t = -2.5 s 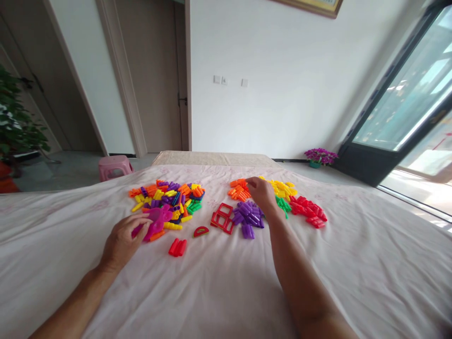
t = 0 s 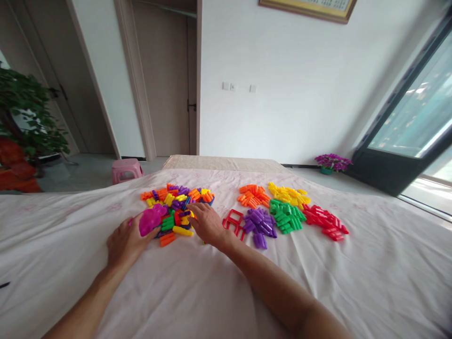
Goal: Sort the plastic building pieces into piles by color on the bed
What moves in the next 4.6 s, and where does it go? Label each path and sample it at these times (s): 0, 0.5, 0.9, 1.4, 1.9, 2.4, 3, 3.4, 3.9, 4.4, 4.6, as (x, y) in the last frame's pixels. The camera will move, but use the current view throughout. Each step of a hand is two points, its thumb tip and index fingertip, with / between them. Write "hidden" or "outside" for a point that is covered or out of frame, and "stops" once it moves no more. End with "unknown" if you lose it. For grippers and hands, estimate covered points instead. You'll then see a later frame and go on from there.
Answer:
purple tube block: hidden (195, 210) (241, 211) hidden hidden hidden hidden hidden hidden hidden hidden
orange tube block: (207, 198) (207, 198) (207, 198) (207, 198) (205, 196) (234, 189) hidden hidden hidden hidden hidden
yellow tube block: hidden hidden hidden hidden hidden (209, 196) (209, 196) (207, 198) (228, 189) (281, 189) hidden
right hand: (188, 219)/(185, 208) (197, 210)/(194, 210) (243, 205)/(240, 210) (241, 202)/(235, 203) (207, 201)/(204, 191) (235, 191)/(232, 187) (221, 197)/(217, 188) (208, 201)/(206, 197) (229, 193)/(226, 186) (279, 190)/(282, 183) (254, 193)/(250, 184)

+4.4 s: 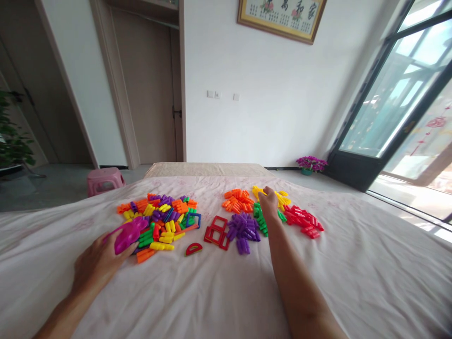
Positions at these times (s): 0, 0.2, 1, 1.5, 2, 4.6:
magenta plastic piece: (130, 234) (125, 233) (113, 231) (119, 231) (132, 233) (134, 200)
left hand: (132, 240)/(119, 229) (129, 239)/(114, 231) (121, 237)/(103, 236) (126, 237)/(113, 233) (120, 248)/(123, 236) (120, 213)/(129, 204)
right hand: (260, 192)/(263, 186) (236, 197)/(233, 189) (191, 235)/(185, 234) (193, 237)/(188, 238) (196, 236)/(189, 239) (199, 233)/(190, 235)

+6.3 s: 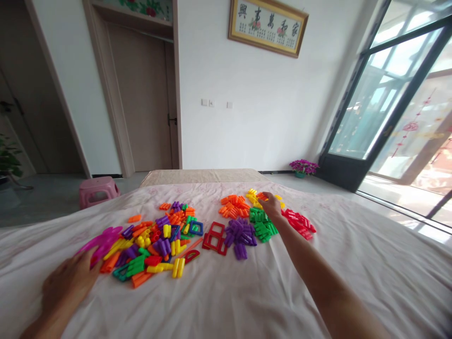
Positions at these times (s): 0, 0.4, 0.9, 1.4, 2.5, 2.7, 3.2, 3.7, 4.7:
orange tube block: (262, 196) (242, 198) hidden hidden hidden hidden hidden hidden hidden
blue square frame: (196, 228) (196, 228) (196, 228) (194, 229) (209, 225) (208, 232) (211, 236) stops
small blue frame piece: hidden hidden hidden hidden hidden hidden hidden (182, 225) (207, 227)
right hand: (260, 199)/(263, 193) (243, 202)/(241, 195) (196, 224)/(190, 220) (195, 237)/(192, 222) (210, 232)/(206, 217) (210, 243)/(206, 226) (186, 239)/(169, 230) (193, 226)/(183, 222) (186, 240)/(181, 230)

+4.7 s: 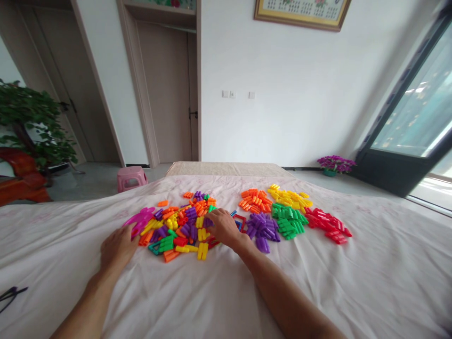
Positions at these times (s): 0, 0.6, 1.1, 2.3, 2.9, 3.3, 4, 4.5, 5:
purple tube block: (208, 222) (254, 206) hidden hidden hidden hidden hidden hidden hidden
yellow tube block: hidden (212, 223) (212, 223) hidden (279, 190) hidden hidden hidden hidden
yellow tube block: hidden hidden hidden (204, 237) (204, 237) (204, 237) (247, 196) (268, 196) hidden
right hand: (209, 228)/(204, 218) (255, 214)/(252, 211) (231, 219)/(224, 215) unknown

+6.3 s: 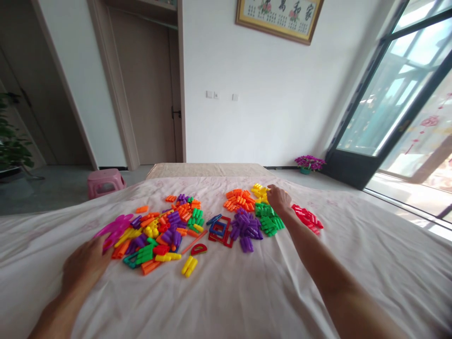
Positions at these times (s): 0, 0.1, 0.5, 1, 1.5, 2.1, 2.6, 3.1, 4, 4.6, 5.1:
yellow tube block: (198, 228) (198, 228) (198, 228) (197, 225) (251, 189) hidden hidden hidden hidden hidden hidden
green tube block: (192, 233) (192, 233) (192, 233) (192, 233) (192, 233) (191, 227) (190, 228) (187, 230) (265, 202) hidden hidden
right hand: (269, 191)/(268, 187) (271, 192)/(269, 187) (218, 211)/(214, 211) (198, 227)/(199, 225) (252, 191)/(252, 190) (191, 232)/(197, 232) (190, 235)/(194, 230) (189, 233)/(194, 232) (268, 205)/(268, 205) (225, 209)/(222, 211) (198, 227)/(200, 222)

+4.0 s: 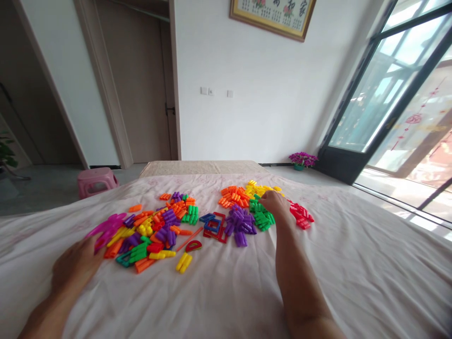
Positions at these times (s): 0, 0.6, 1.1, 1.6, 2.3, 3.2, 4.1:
green tube block: hidden (193, 219) (193, 218) (202, 212) (259, 196) hidden hidden
green tube block: hidden (186, 218) (186, 218) (186, 218) (186, 218) (189, 222) (232, 197)
right hand: (262, 201)/(262, 200) (219, 206)/(217, 207) (193, 224)/(195, 220) (201, 215)/(203, 209) (261, 197)/(260, 192) (195, 225)/(186, 224) (233, 200)/(233, 192)

